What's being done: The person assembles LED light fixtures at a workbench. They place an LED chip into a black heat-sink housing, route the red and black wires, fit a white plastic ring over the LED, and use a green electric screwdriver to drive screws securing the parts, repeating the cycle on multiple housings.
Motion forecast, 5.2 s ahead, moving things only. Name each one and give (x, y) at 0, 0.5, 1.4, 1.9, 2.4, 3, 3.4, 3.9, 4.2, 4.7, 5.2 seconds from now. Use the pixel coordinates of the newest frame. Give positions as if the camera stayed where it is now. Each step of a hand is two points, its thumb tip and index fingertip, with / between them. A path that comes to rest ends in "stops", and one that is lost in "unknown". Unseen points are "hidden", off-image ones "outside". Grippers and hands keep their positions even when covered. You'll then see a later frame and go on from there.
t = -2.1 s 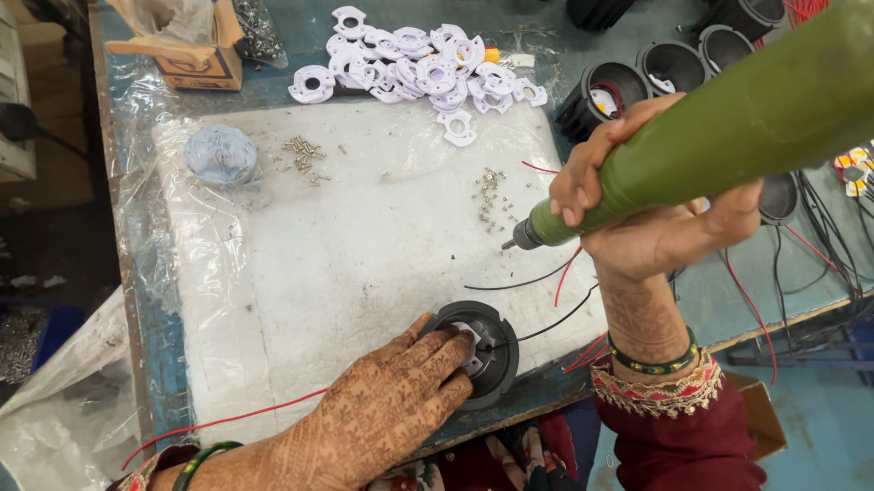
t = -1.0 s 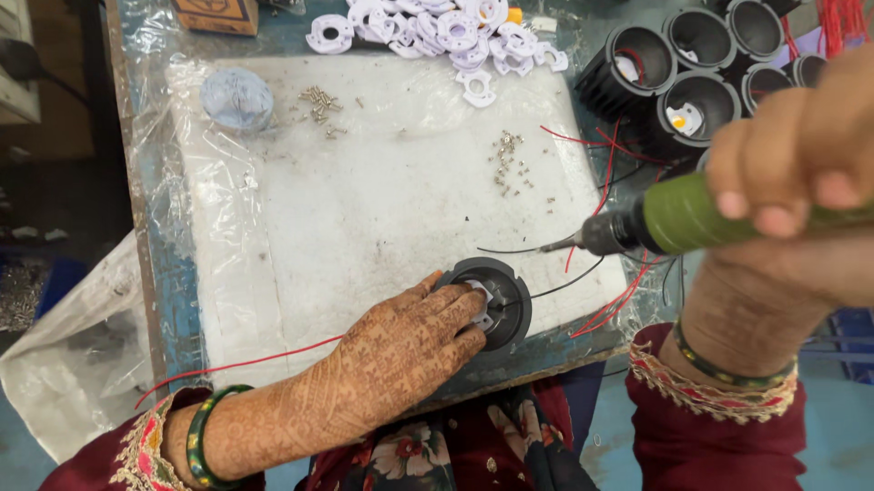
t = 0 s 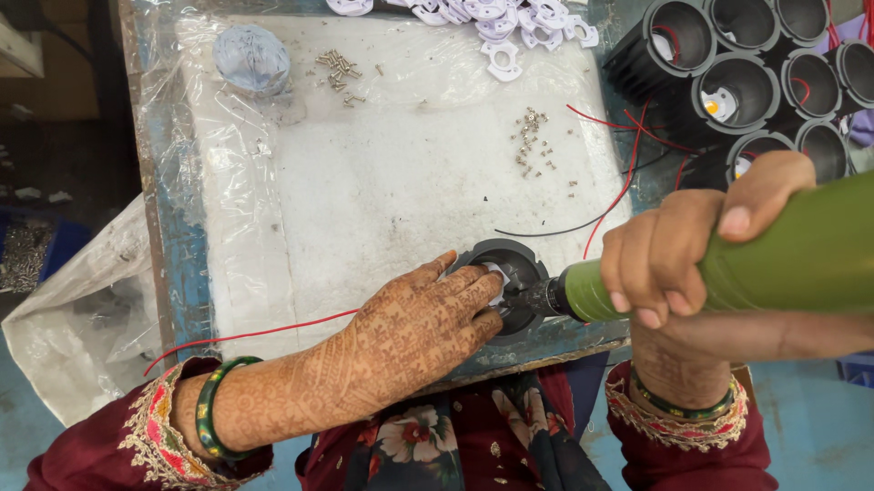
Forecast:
green electric screwdriver: (724, 269) (703, 293) (767, 183) (795, 72) (763, 76) (754, 91) (741, 187) (705, 231) (691, 232) (686, 224) (683, 227)
left hand: (465, 343)/(484, 320) (468, 339)/(478, 324) (468, 330)/(473, 320) (466, 360)/(485, 323) (469, 362)/(485, 303) (455, 345)/(459, 317) (440, 318)/(451, 312) (453, 324)/(462, 310) (447, 329)/(459, 313) stops
right hand: outside/(737, 229) (832, 273)/(734, 253) outside/(861, 178) outside/(727, 65) outside/(710, 63) outside/(735, 82) outside/(868, 168) (818, 214)/(784, 174) (867, 216)/(752, 169) (840, 206)/(721, 172) outside/(684, 196)

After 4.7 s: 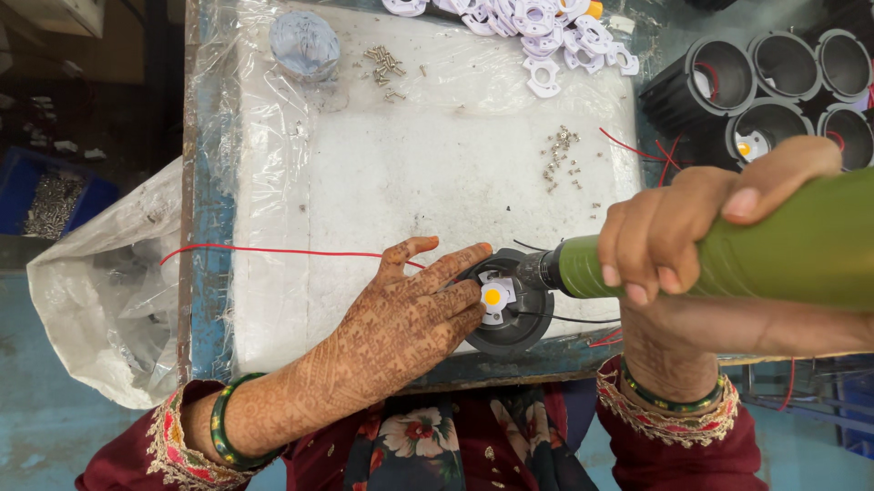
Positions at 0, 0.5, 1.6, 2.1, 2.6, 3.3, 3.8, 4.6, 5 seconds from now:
green electric screwdriver: (710, 256) (706, 259) (677, 228) (682, 222) (689, 336) (695, 348) (697, 347) (710, 348) (699, 346)
left hand: (457, 333)/(467, 318) (459, 331)/(466, 320) (468, 330)/(466, 321) (465, 331)/(466, 321) (470, 330)/(469, 317) (469, 332)/(477, 316) (470, 330)/(477, 314) (475, 325)/(481, 310) (476, 327)/(483, 309)
right hand: (868, 258)/(752, 209) outside/(711, 229) (867, 295)/(654, 209) outside/(660, 203) (863, 404)/(741, 293) (852, 422)/(772, 310) (846, 428)/(772, 318) outside/(792, 327) outside/(780, 324)

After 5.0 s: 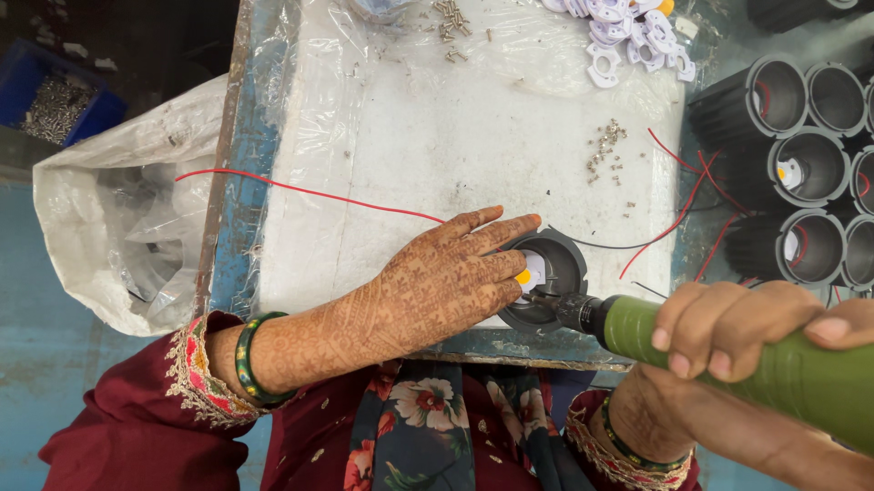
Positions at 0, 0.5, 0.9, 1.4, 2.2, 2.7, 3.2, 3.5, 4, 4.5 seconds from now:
green electric screwdriver: (724, 352) (729, 352) (716, 355) (722, 368) (712, 349) (703, 353) (707, 344) (706, 353) (741, 304) (726, 279)
right hand: outside/(810, 341) (676, 382)/(769, 343) (805, 446)/(779, 330) (816, 456)/(764, 352) (827, 451)/(790, 326) (686, 402)/(774, 349) (730, 373)/(772, 304) (768, 408)/(757, 346) outside/(857, 290) outside/(787, 253)

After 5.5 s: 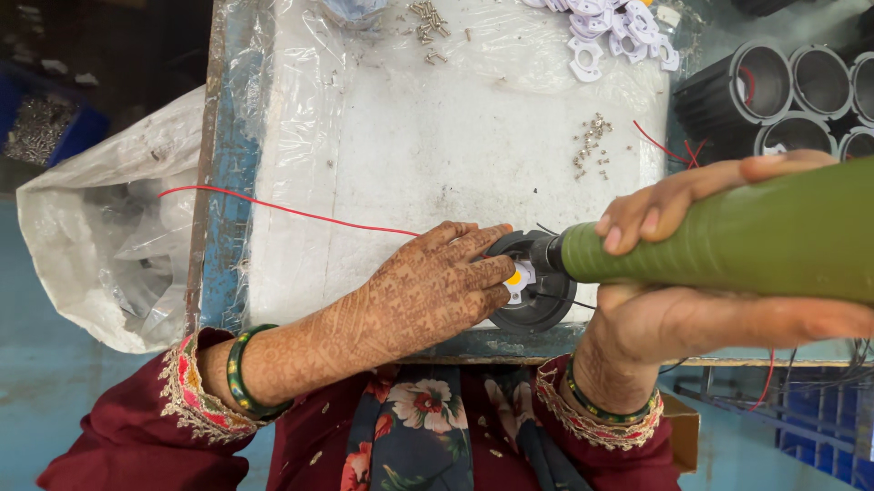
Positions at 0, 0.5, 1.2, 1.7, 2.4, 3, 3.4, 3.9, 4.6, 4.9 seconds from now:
green electric screwdriver: (710, 239) (823, 223) hidden hidden hidden hidden hidden hidden hidden hidden
black heat-sink housing with wired LED: (527, 281) (523, 277) (537, 292) (537, 292) (537, 292) (537, 292) (565, 298) stops
left hand: (483, 310)/(494, 297) (479, 314)/(490, 287) (482, 263)/(466, 196) (578, 270)/(596, 242) (816, 297)/(805, 284) outside (518, 307)/(535, 293) (549, 319)/(575, 288) (559, 322)/(569, 302) (562, 324)/(571, 302)
right hand: (850, 351)/(734, 191) outside/(734, 161) (686, 158)/(697, 97) (597, 264)/(595, 217) (820, 338)/(799, 309) (476, 333)/(572, 233) (522, 319)/(591, 260) (524, 324)/(597, 261) (528, 319)/(598, 261) (524, 316)/(595, 261)

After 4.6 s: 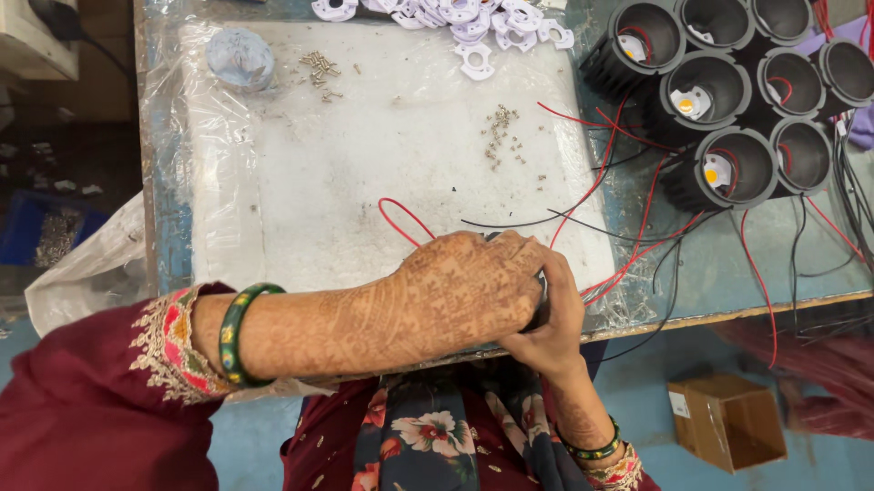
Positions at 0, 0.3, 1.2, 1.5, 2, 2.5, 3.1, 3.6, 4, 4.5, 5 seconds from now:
black heat-sink housing with wired LED: (512, 286) (510, 283) (531, 276) (527, 262) (528, 259) (531, 259) (529, 251) (528, 256) (506, 222) (502, 247) (504, 265)
left hand: (496, 308)/(504, 286) (507, 310)/(511, 287) (511, 281)/(513, 271) (502, 267)/(498, 260) (491, 266)/(498, 249) (499, 270)/(496, 247) (509, 308)/(516, 201) (504, 301)/(522, 206) (489, 255)/(478, 166) (492, 281)/(505, 195) (496, 303)/(518, 217)
right hand: (486, 313)/(533, 242) (481, 311)/(531, 242) (512, 323)/(556, 245) (589, 288)/(605, 254) (575, 262)/(572, 245) (576, 265)/(577, 257) (668, 284)/(669, 280) (689, 311)/(687, 308) (666, 311)/(663, 308) (762, 352)/(756, 356) (696, 324)/(714, 318)

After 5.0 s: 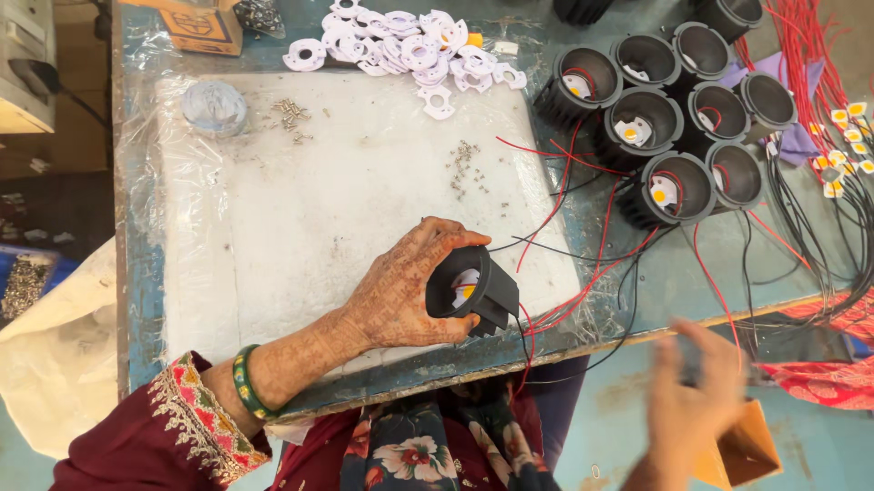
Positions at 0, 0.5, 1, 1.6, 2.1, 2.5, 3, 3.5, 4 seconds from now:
black heat-sink housing with wired LED: (472, 289) (473, 297) (473, 302) (474, 297) (473, 295) (474, 301) (474, 310) (479, 309) (471, 318)
left hand: (468, 327)/(483, 243) (471, 338)/(491, 252) (467, 342)/(496, 260) (467, 338)/(490, 254) (469, 332)/(489, 249) (470, 342)/(494, 259) (464, 354)/(501, 272) (483, 378)/(500, 267) (465, 318)/(474, 301)
right hand: (662, 336)/(678, 329) (532, 322)/(527, 315) (534, 342)/(533, 338) (528, 303)/(542, 303) (510, 334)/(517, 327) (532, 348)/(535, 339) (542, 371)/(544, 366) (511, 366)/(557, 301) (462, 355)/(501, 278)

